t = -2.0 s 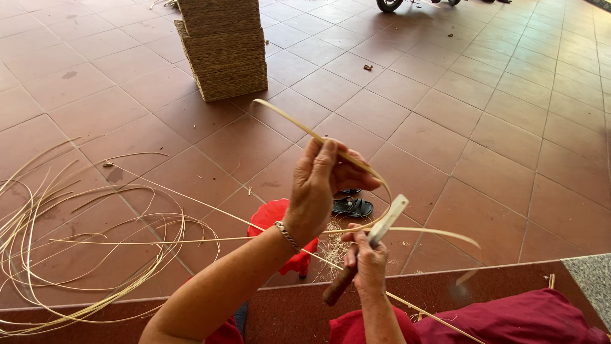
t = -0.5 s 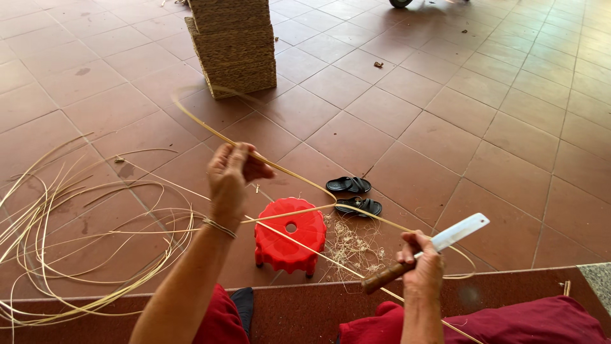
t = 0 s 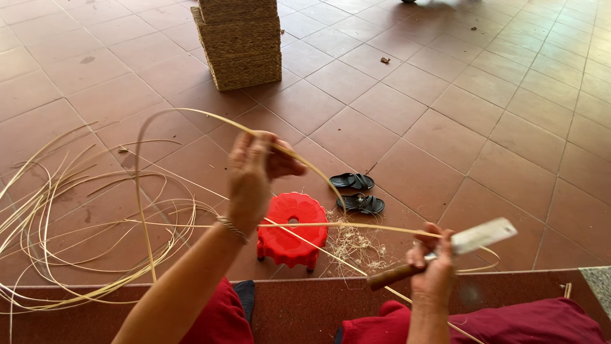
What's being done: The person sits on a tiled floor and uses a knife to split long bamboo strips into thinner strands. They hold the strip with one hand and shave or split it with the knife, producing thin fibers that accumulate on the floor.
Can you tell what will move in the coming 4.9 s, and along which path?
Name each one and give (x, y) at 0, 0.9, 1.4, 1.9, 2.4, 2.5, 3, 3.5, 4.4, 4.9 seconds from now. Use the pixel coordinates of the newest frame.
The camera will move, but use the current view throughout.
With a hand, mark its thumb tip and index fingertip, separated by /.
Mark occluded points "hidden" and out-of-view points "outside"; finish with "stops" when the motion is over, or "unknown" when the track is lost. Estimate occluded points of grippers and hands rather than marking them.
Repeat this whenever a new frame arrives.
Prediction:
wooden-handled knife: (441, 252) (422, 248) (434, 256) (409, 265) (394, 261) (388, 258) (406, 248) (335, 248) (319, 243) (334, 241)
long bamboo strip: (296, 158) (392, 235) (380, 257) (404, 236) (316, 216) (292, 213) (220, 190) (243, 194) (271, 224) (222, 215)
left hand: (263, 136)/(273, 140) (375, 232)/(364, 224) (327, 285)/(328, 283) (403, 246)/(396, 235) (309, 204)/(311, 211) (271, 192)/(276, 201) (157, 159)/(167, 167) (197, 163)/(208, 169) (275, 219)/(274, 225) (192, 199)/(197, 203)
right hand: (448, 233)/(429, 229) (412, 235)/(407, 239) (421, 241)/(413, 243) (398, 252)/(391, 255) (387, 244)/(381, 245) (384, 242)/(378, 242) (401, 231)/(395, 233) (321, 238)/(316, 234) (311, 231)/(304, 236) (329, 227)/(324, 229)

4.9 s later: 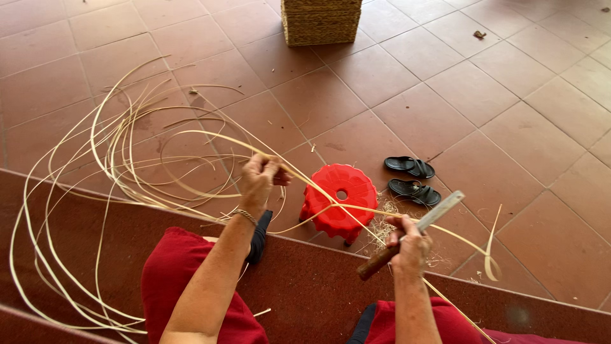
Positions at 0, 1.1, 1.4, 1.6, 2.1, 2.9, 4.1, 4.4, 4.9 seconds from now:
wooden-handled knife: (412, 232) (436, 253) (428, 260) (429, 260) (423, 265) (359, 263) (439, 277) (420, 276) (412, 276)
long bamboo strip: (301, 178) (399, 209) (390, 220) (374, 224) (304, 203) (314, 204) (407, 263) (392, 261) (372, 243)
left hand: (276, 155)/(280, 160) (416, 224)/(412, 214) (402, 229)/(400, 232) (377, 219)/(379, 225) (274, 173)/(279, 181) (287, 177)/(294, 184) (321, 220)/(325, 216) (362, 243)/(363, 235) (366, 235)/(368, 244)
right hand: (409, 216)/(403, 217) (420, 238)/(416, 243) (416, 242)/(410, 249) (420, 242)/(412, 249) (417, 248)/(413, 252) (347, 247)/(347, 248) (425, 262)/(423, 265) (403, 261)/(399, 263) (402, 263)/(398, 262)

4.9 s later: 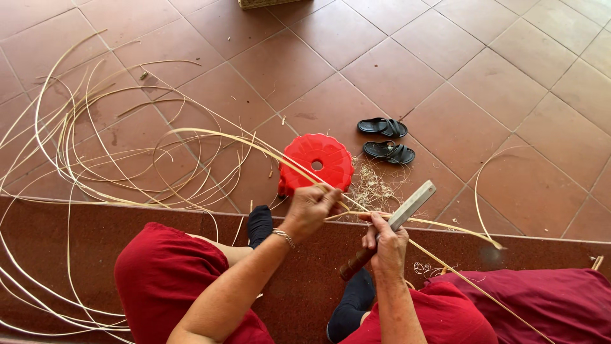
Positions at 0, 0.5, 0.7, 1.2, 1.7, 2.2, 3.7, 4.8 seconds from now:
wooden-handled knife: (390, 227) (397, 233) (401, 233) (413, 238) (346, 229) (358, 221) (359, 217) (366, 207)
long bamboo strip: (346, 201) (269, 184) (254, 182) (229, 180) (264, 170) (305, 200) (285, 181) (341, 179)
left hand: (338, 192)/(341, 202) (232, 151)/(239, 162) (206, 143)/(212, 154) (169, 131)/(177, 140) (234, 138)/(247, 152) (313, 204)/(314, 204) (269, 164)/(276, 171) (332, 190)/(330, 168)
right hand: (378, 216)/(374, 215) (388, 220)/(387, 220) (393, 219)/(394, 221) (406, 220)/(406, 222) (337, 210)/(335, 212) (352, 205)/(346, 205) (350, 202)/(348, 201) (366, 194)/(358, 173)

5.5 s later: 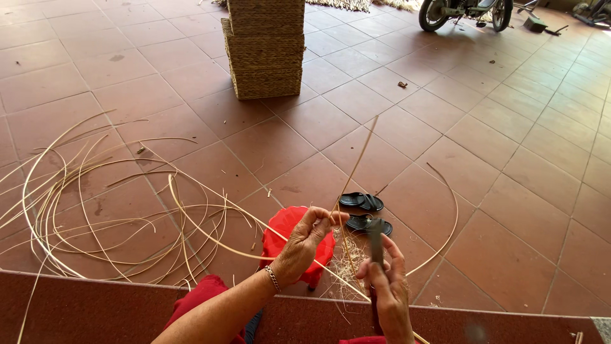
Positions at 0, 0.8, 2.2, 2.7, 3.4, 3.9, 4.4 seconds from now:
wooden-handled knife: (376, 272) (389, 291) (365, 291) (368, 293) (442, 311) (422, 299) (391, 283)
long bamboo strip: (329, 220) (344, 235) (346, 259) (342, 265) (314, 251) (252, 190) (141, 233)
left hand: (326, 221)/(333, 222) (338, 239)/(338, 238) (343, 263)/(345, 259) (338, 271)/(339, 267) (310, 256)/(311, 254) (252, 189)/(246, 188) (192, 201)/(200, 195)
right hand: (373, 266)/(378, 240) (376, 285)/(388, 260) (360, 282)/(355, 281) (366, 282)/(359, 282) (448, 291)/(440, 288) (424, 281)/(419, 279) (391, 262)/(385, 247)

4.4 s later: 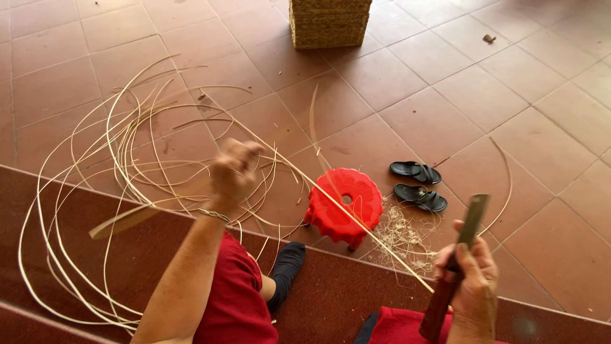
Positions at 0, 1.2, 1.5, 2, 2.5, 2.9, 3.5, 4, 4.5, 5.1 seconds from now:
wooden-handled knife: (455, 266) (437, 274) (390, 270) (418, 272) (447, 282) (464, 290) (492, 315) (498, 327) outside (409, 281)
long bamboo strip: (205, 177) (363, 218) (385, 230) (375, 236) (370, 232) (359, 227) (355, 234) (360, 241) (285, 199) (397, 235)
left hand: (252, 151)/(260, 146) (358, 219)/(360, 220) (379, 232)/(383, 233) (358, 236)/(358, 239) (322, 223)/(323, 228) (287, 207)/(286, 215) (267, 201)/(262, 207) (268, 202)/(265, 206) (256, 188)/(255, 193) (389, 238)/(392, 236)
right hand: (459, 244)/(454, 227) (444, 252)/(440, 229) (389, 251)/(387, 233) (420, 251)/(422, 240) (453, 260)/(457, 248) (474, 268)/(480, 256) (501, 292)/(505, 280) (508, 304)/(513, 291) outside/(600, 338) (410, 254)/(404, 238)

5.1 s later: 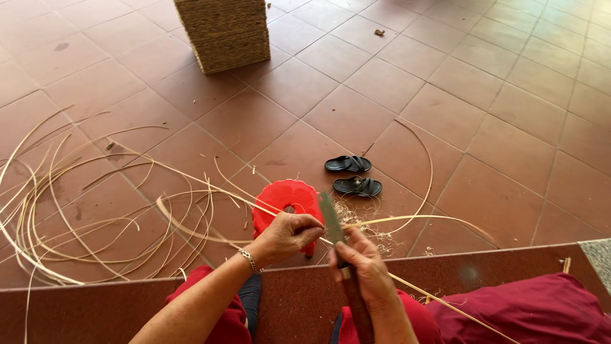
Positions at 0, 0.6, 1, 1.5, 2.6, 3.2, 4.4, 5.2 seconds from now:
wooden-handled knife: (345, 267) (372, 260) (329, 267) (366, 255) (414, 251) (386, 241) (340, 256) (379, 251)
long bamboo strip: (325, 228) (310, 231) (325, 231) (317, 232) (283, 212) (300, 220) (308, 232) (307, 229)
left hand: (318, 234)/(322, 231) (298, 238)/(303, 236) (310, 239)/(318, 235) (284, 241)/(288, 241) (234, 227)/(239, 226) (275, 225)/(283, 230) (295, 241)/(302, 238) (252, 241)/(258, 242)
right hand: (338, 242)/(332, 229) (373, 238)/(362, 217) (324, 248)/(320, 234) (366, 235)/(365, 225) (426, 226)/(417, 210) (390, 217)/(383, 203) (336, 235)/(333, 228) (378, 228)/(377, 220)

